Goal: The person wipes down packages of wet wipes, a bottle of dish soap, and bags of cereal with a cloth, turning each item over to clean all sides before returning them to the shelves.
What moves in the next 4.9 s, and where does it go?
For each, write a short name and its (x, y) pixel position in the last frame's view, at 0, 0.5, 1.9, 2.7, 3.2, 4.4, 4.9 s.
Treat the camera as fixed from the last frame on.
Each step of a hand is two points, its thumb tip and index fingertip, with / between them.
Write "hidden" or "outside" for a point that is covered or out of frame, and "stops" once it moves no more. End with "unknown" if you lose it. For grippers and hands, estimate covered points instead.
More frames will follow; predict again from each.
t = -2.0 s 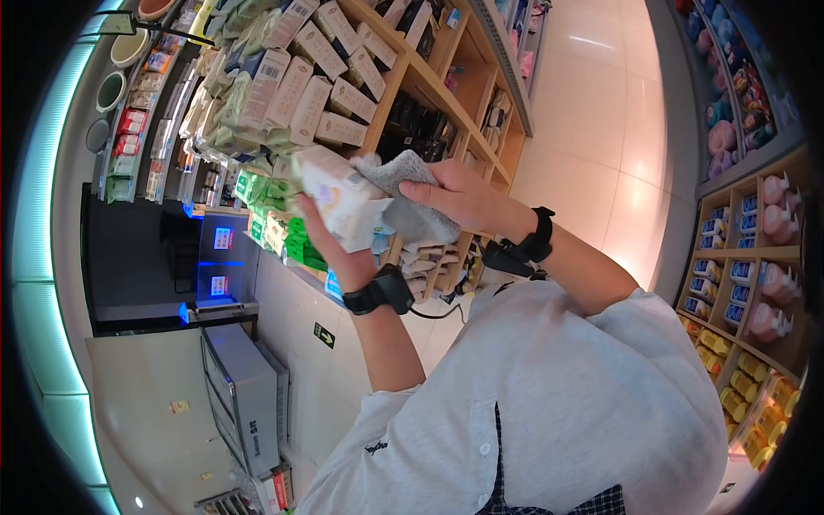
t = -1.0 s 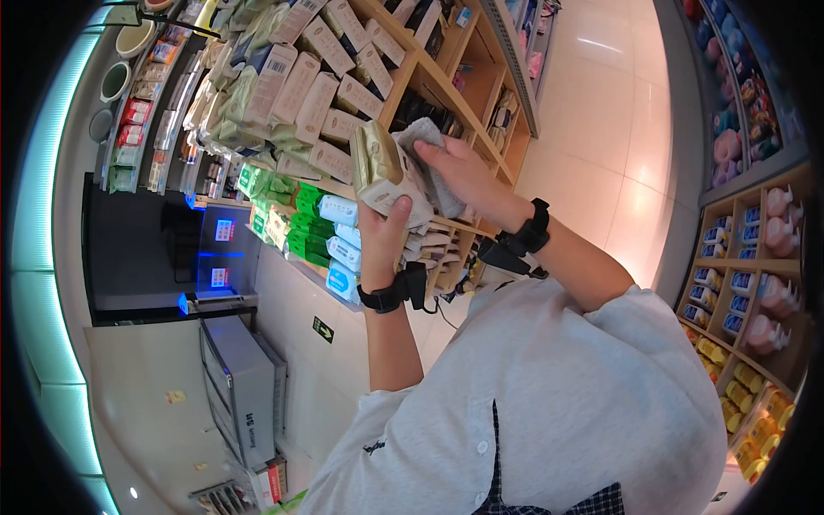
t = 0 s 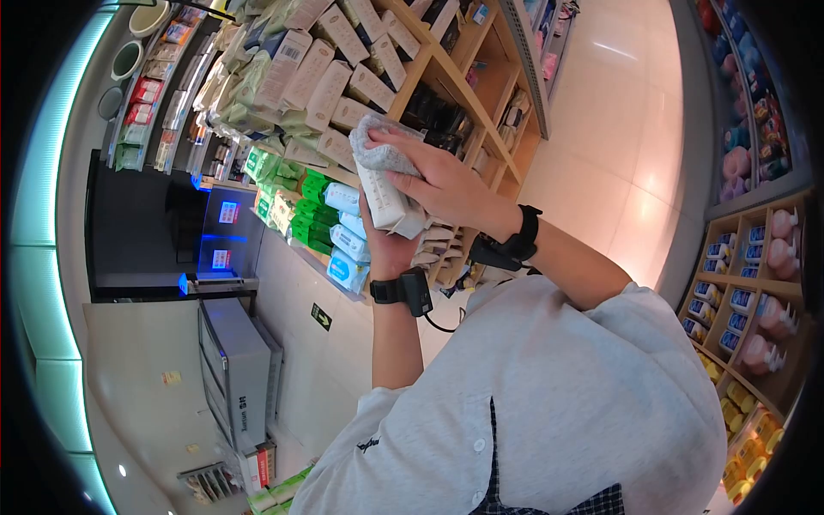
gray cleaning cloth: (382, 145) (350, 205) (341, 205) (319, 210) (297, 225) (232, 161) (280, 217)
gold and white tissue pack: (389, 197) (321, 168) hidden (245, 227) (206, 204) hidden hidden
left hand: (361, 195)/(386, 171) (323, 208)/(346, 181) (308, 219)/(329, 187) (228, 251)/(241, 195) (243, 221)/(174, 199) (197, 134)/(200, 114) (256, 230)/(251, 212)
right hand: (394, 177)/(376, 139) (379, 255)/(336, 235) (389, 243)/(348, 239) (349, 240)/(317, 220) (290, 209)/(287, 201) (215, 144)/(224, 135) (276, 211)/(284, 204)

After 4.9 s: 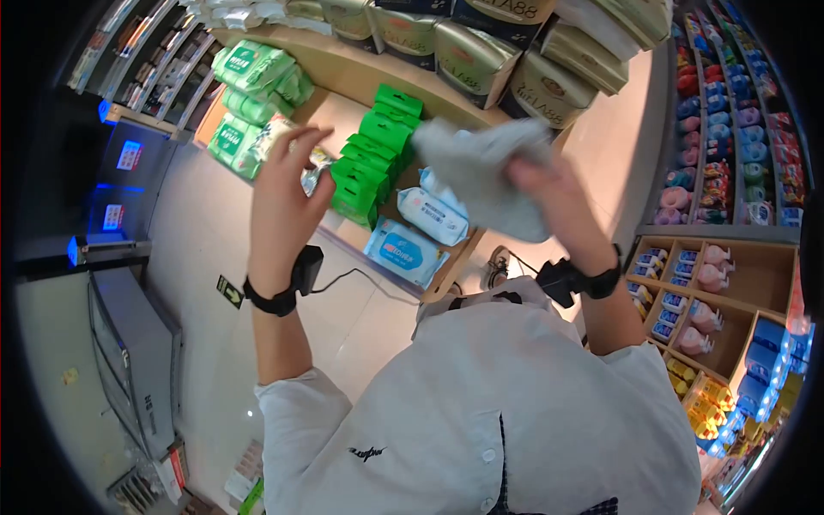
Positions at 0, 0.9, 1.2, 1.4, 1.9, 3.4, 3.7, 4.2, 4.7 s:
gray cleaning cloth: (487, 170) (397, 236) (389, 188) (325, 276) (299, 333) (364, 284) (321, 290) (340, 296) (358, 311)
green wet wipes pack: (350, 197) (336, 211) (323, 271) (355, 310) (278, 334) (299, 314) (285, 325) (321, 316) (319, 288)
left hand: (327, 173)/(330, 130) (365, 221)/(323, 200) (293, 266)/(292, 227) (305, 281)/(326, 246) (272, 330)/(282, 293) (311, 303)/(292, 291) (295, 310)/(281, 295) (300, 315)/(310, 274) (308, 297)/(337, 252)
right hand: (508, 161)/(487, 148) (393, 229)/(376, 209) (390, 196)/(373, 169) (352, 300)/(316, 287) (352, 358)/(301, 360) (357, 280)/(347, 268) (360, 310)/(315, 309) (371, 312)/(329, 308) (395, 337)/(344, 337)

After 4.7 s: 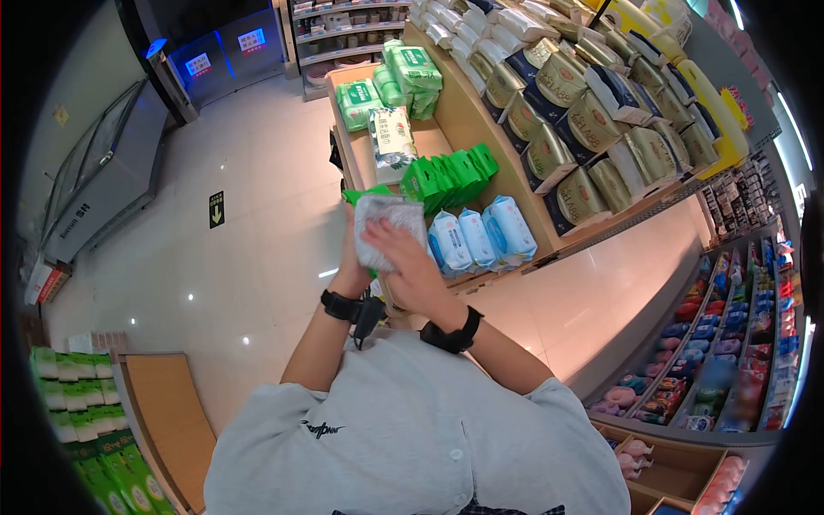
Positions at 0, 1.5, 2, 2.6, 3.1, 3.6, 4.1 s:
gray cleaning cloth: (389, 228) (383, 221) (409, 212) (418, 233) (424, 216) (404, 214) (395, 223)
green wet wipes pack: (362, 206) (364, 228) (376, 212) (396, 220) (381, 220) (381, 220) (372, 179)
left hand: (347, 206)/(385, 203) (352, 199)/(397, 200) (364, 195)/(368, 191) (390, 206)/(369, 180) (364, 196)/(378, 192) (365, 192)/(378, 192) (360, 173)/(359, 171)
right hand: (389, 273)/(365, 234) (405, 267)/(364, 236) (413, 228)/(405, 211) (414, 221)/(406, 208) (429, 210)/(427, 183) (407, 225)/(394, 199) (398, 209)/(391, 199)

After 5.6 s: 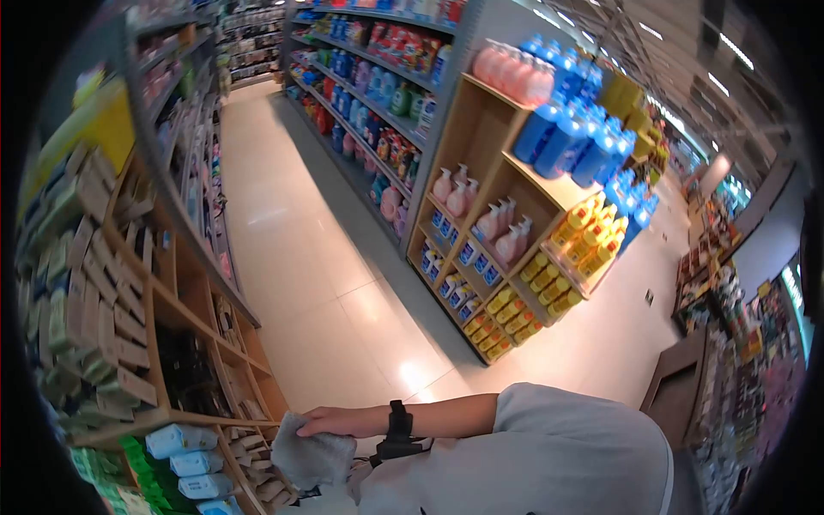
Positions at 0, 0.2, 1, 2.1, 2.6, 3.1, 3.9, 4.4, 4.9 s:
gray cleaning cloth: hidden (441, 354) (585, 278) (625, 340) (646, 315) (653, 294) (629, 247) (626, 257) (616, 263)

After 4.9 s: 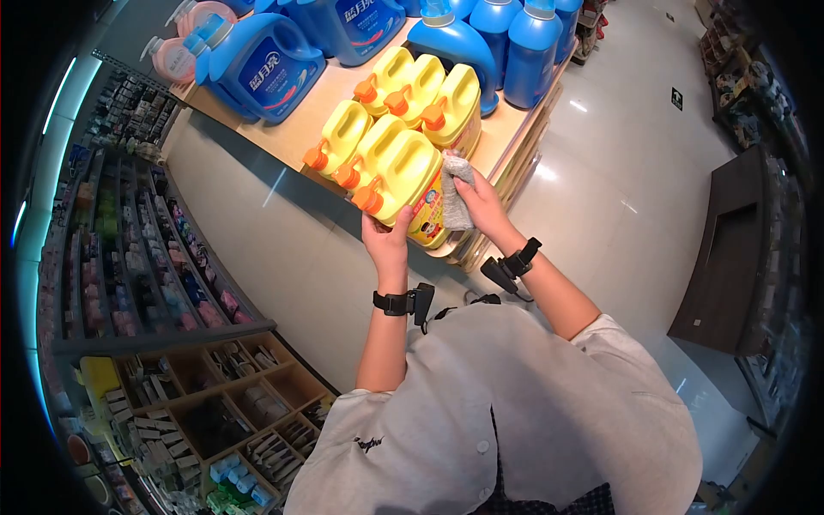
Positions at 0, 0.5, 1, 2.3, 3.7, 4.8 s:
gray cleaning cloth: (456, 191) (441, 190) (468, 194) (443, 246) (373, 287) (447, 188)
yellow dish soap bottle: (407, 188) (428, 184) (433, 179) (373, 186) (351, 260) (353, 205)
left hand: (407, 205)/(380, 190) (429, 210)/(400, 189) (429, 207)/(399, 178) (303, 226)/(317, 200) (299, 280)/(331, 225) (309, 236)/(325, 205)
right hand: (457, 179)/(450, 160) (440, 199)/(434, 174) (474, 212)/(459, 183) (442, 237)/(433, 218) (407, 319)/(348, 295) (444, 202)/(434, 180)

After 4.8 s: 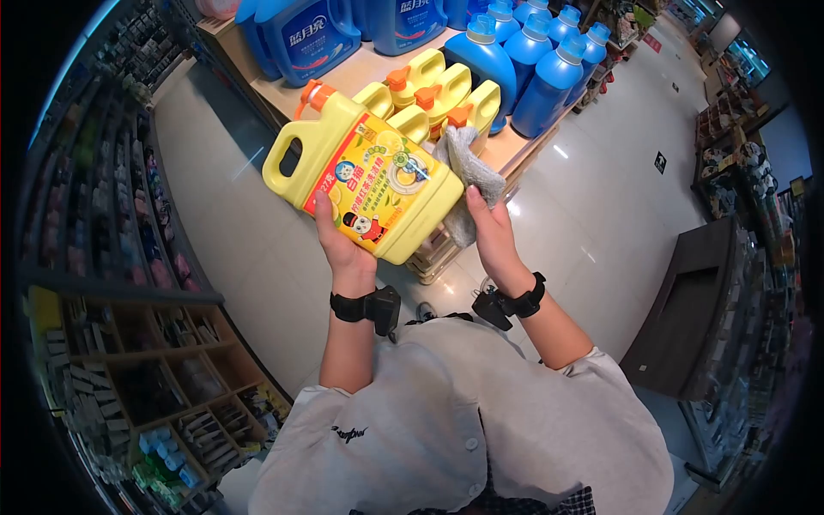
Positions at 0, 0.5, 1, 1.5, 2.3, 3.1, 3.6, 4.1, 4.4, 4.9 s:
gray cleaning cloth: (469, 180) (428, 263) (475, 151) (460, 293) (469, 194) (453, 207) (465, 190) (586, 168) (639, 155) (665, 124)
yellow dish soap bottle: (367, 178) (374, 182) (427, 211) (421, 210) (418, 182) (442, 174) (424, 169) (418, 182) stops
left hand: (326, 192)/(343, 169) (353, 203)/(337, 183) (416, 225)/(403, 198) (386, 236)/(386, 202) (437, 225)/(418, 191) (422, 200)/(407, 155) (413, 201)/(390, 181) (594, 206)/(573, 207) (632, 169)/(615, 165) (655, 106)/(646, 105)
right hand: (466, 190)/(456, 171) (442, 220)/(418, 224) (468, 179)/(464, 149) (469, 216)/(439, 225) (458, 214)/(465, 182) (448, 206)/(457, 173) (470, 192)/(470, 165) (600, 163)/(582, 162) (643, 157)/(632, 158) (671, 120)/(665, 121)

